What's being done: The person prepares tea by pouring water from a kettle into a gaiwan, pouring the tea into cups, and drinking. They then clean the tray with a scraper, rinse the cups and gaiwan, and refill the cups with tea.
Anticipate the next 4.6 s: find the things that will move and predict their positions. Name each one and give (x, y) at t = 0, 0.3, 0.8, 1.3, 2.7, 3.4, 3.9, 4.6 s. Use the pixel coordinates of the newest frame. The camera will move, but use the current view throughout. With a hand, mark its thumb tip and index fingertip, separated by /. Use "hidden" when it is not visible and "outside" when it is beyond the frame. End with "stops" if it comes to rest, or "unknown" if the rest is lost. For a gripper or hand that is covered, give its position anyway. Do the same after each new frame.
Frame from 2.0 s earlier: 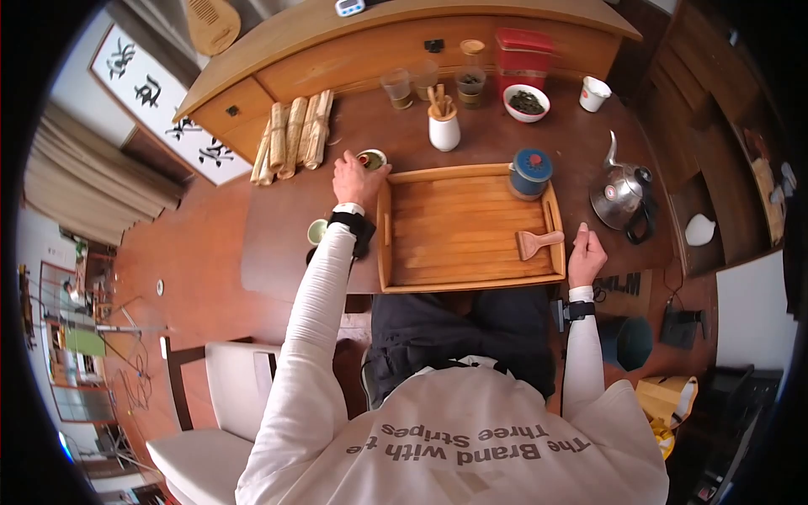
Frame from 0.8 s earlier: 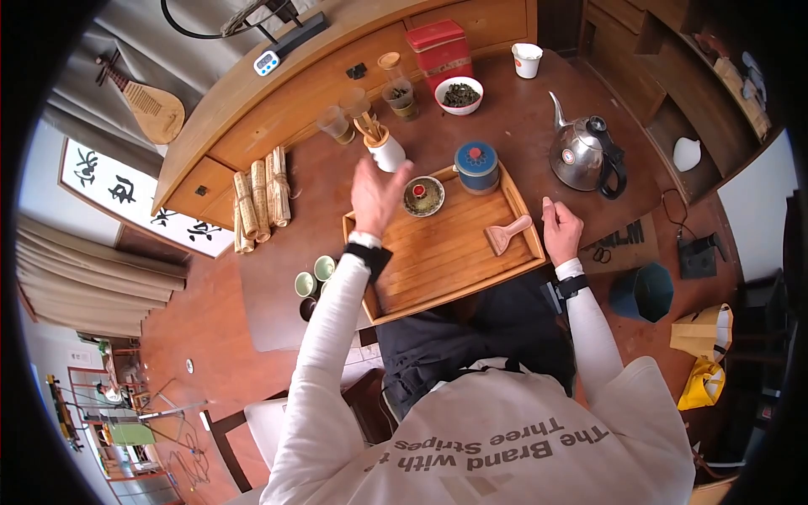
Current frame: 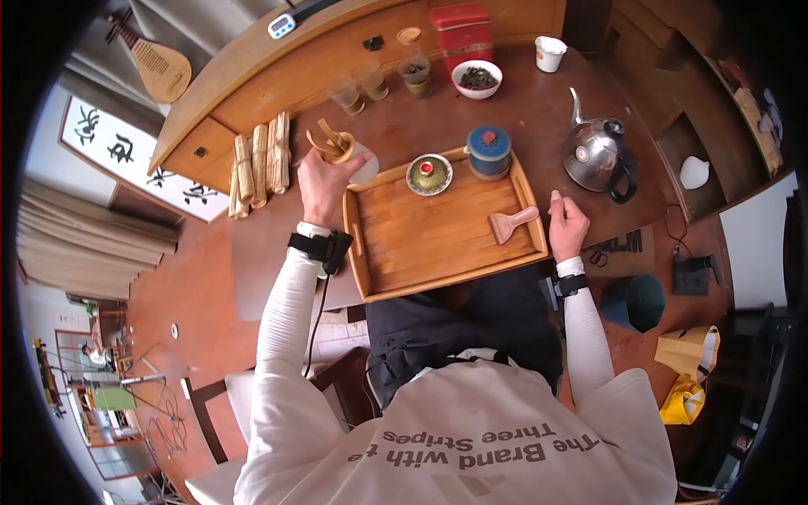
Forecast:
white tea utensil holder: (355, 160) (368, 193) stops
dark brown teacup: (298, 279) (298, 279) (299, 281) (300, 282) (419, 220) stops
pale green teacup: (297, 254) (297, 254) (297, 254) (297, 254) (296, 254) (408, 260) (423, 253) (423, 253)
bamboo tea tongs: (321, 144) (341, 177) stops
left hand: (367, 155)/(344, 146) (381, 188)/(358, 180) (307, 235)/(282, 231) (314, 280)/(290, 279) (304, 260)/(280, 246) (423, 270)/(397, 256) (373, 255)/(344, 245) (343, 257)/(316, 244)

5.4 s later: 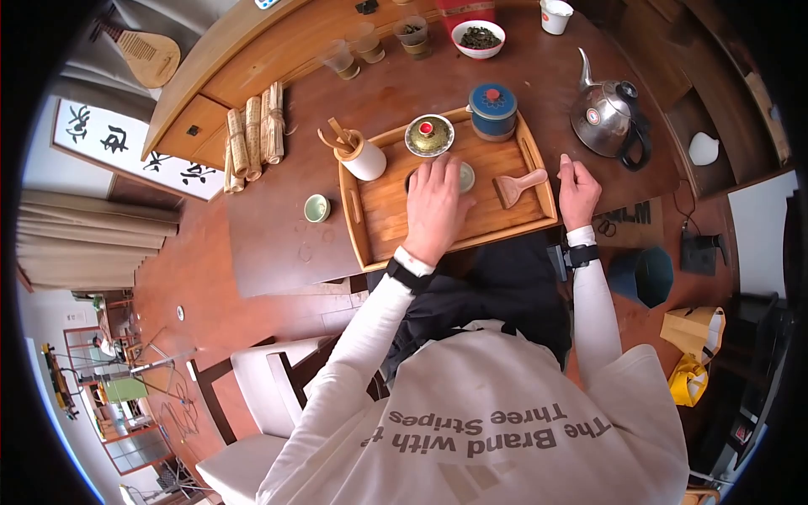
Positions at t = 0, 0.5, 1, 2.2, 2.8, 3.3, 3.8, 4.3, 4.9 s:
pale green teacup: (317, 208) (315, 207) (441, 212) (464, 209) stops
left hand: (469, 194)/(461, 162) (329, 209)/(311, 204) (448, 229)/(433, 189) (433, 239)/(412, 238) (362, 228)/(339, 211) stops
right hand: (562, 157)/(563, 172) (563, 156)/(562, 172) (562, 157)/(563, 172) (560, 157)/(561, 173) (655, 120)/(645, 128) (651, 137)/(630, 152) (678, 201)/(659, 203) (644, 228)/(632, 246) (623, 129)/(624, 142)

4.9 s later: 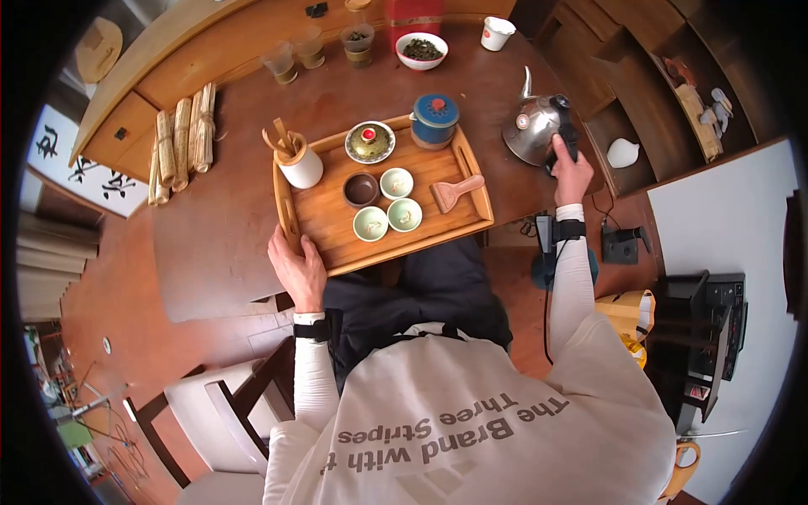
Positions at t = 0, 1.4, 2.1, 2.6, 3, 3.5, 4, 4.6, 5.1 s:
steel gooseneck kettle: (537, 130) (481, 207) (459, 193) (402, 169) (407, 199) (473, 193) (537, 123) (518, 129) (520, 129)
right hand: (556, 138)/(556, 150) (514, 187)/(515, 188) (471, 202)/(487, 178) (407, 200)/(418, 169) (422, 235)/(440, 200) (522, 169)/(520, 158) (595, 136)/(582, 147) (575, 144)/(557, 147) (514, 184)/(511, 191)

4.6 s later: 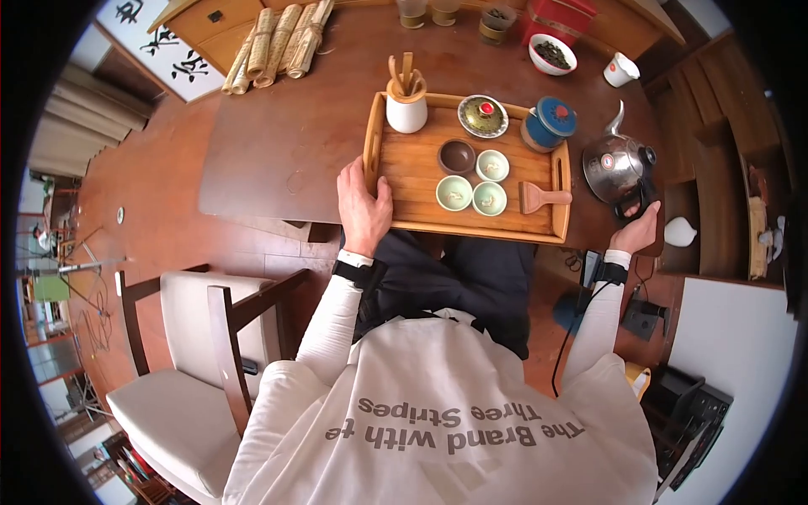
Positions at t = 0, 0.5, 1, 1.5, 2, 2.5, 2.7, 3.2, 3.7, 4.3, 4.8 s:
pale green teacup: (454, 193) (454, 193) (454, 193) (454, 193) (454, 193) (454, 193) (454, 193) (454, 193) (454, 192) (436, 187) (443, 195)
bamboo tea tongs: (395, 73) (395, 73) (395, 73) (326, 39) (484, 222) (487, 225) (512, 212) (508, 217) (585, 191) (605, 172) (413, 53)
left hand: (381, 180)/(361, 157) (382, 180)/(362, 158) (391, 131)/(361, 107) (356, 35)/(362, 47) (494, 213)/(481, 224) (476, 230)/(475, 230) (423, 195)/(418, 188) (392, 175)/(392, 164) (458, 213)/(445, 179) (445, 204)/(426, 174) (450, 211)/(432, 184)
right hand: (658, 205)/(642, 201) (593, 216)/(586, 221) (589, 212)/(583, 227) (591, 215)/(587, 223) (486, 258)/(499, 232) (500, 256)/(499, 238) (535, 234)/(529, 217) (535, 227)/(522, 213) (579, 217)/(578, 203) (588, 183)/(593, 168) (399, 71)/(403, 60)

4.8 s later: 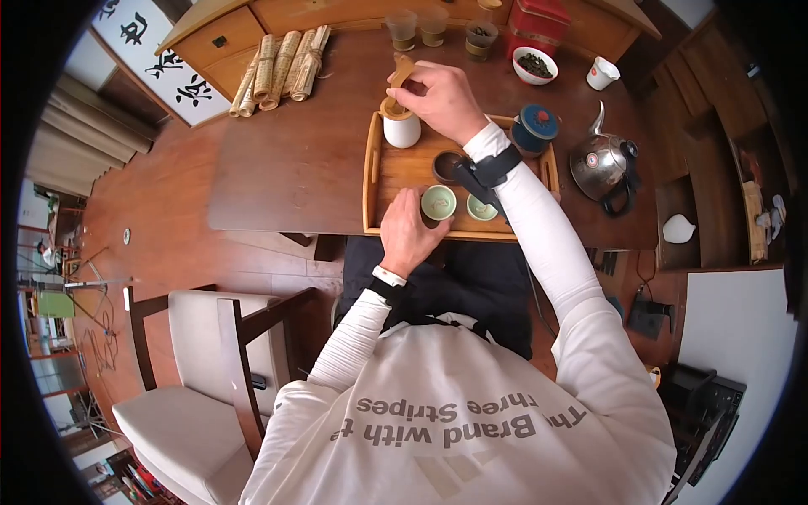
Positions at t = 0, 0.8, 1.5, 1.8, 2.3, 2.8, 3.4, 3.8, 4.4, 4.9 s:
pale green teacup: (438, 202) (438, 202) (429, 190) (450, 197) (448, 197) (440, 191) (414, 170) (447, 204) (457, 205) (457, 205)
bamboo tea tongs: (403, 73) (411, 63) (389, 91) stops
left hand: (445, 216)/(428, 192) (447, 217)/(429, 193) (444, 204)/(420, 181) (459, 215)/(441, 187) (457, 211)/(437, 183) (452, 207)/(430, 181) (407, 182)/(414, 145) (454, 219)/(440, 191) (460, 197)/(436, 161) (460, 180)/(436, 149)
right hand: (391, 90)/(394, 80) (396, 87)/(396, 77) (544, 155)/(541, 168) (544, 190)/(543, 203) (537, 191)/(537, 206) stops

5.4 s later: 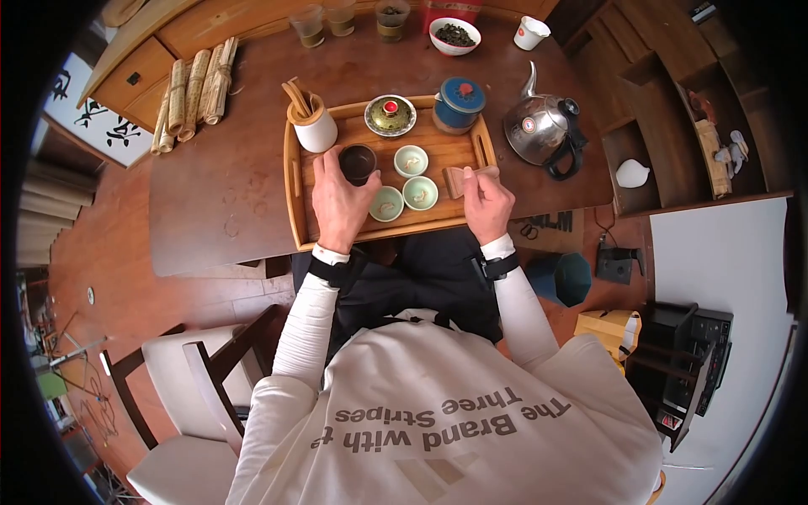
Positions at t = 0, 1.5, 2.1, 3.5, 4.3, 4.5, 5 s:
dark brown teacup: (356, 164) (332, 173) (350, 161) (376, 155) (386, 161) (386, 161) hidden
left hand: (374, 172)/(342, 149) (345, 184)/(319, 152) (366, 169)/(338, 141) (388, 152)/(368, 138) (390, 163)/(379, 142) (397, 175)/(395, 146) (413, 177)/(406, 143)

